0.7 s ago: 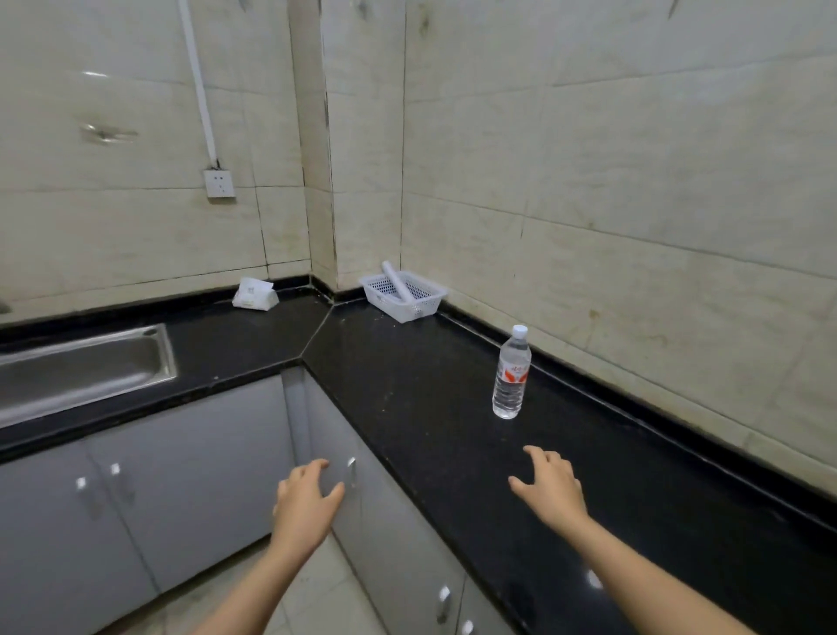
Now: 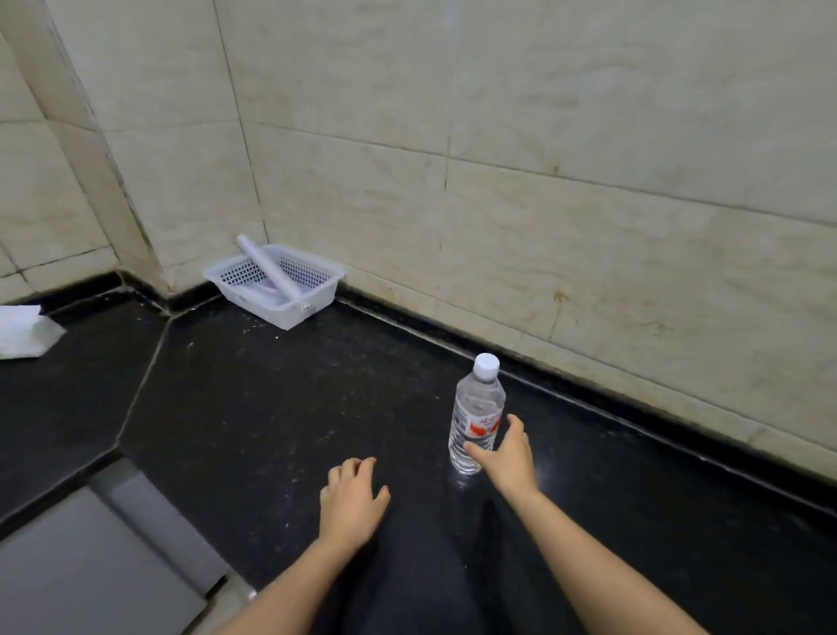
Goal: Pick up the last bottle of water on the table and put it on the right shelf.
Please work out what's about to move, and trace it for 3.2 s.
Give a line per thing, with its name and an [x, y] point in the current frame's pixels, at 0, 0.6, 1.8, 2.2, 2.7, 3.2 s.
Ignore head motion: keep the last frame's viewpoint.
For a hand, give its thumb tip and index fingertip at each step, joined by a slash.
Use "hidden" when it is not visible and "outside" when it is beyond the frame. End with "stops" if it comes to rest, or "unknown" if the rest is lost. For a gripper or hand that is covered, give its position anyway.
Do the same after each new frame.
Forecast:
left hand: [385, 477]/[370, 447] [375, 511]/[367, 493] unknown
right hand: [460, 448]/[505, 418] [452, 416]/[496, 407] unknown

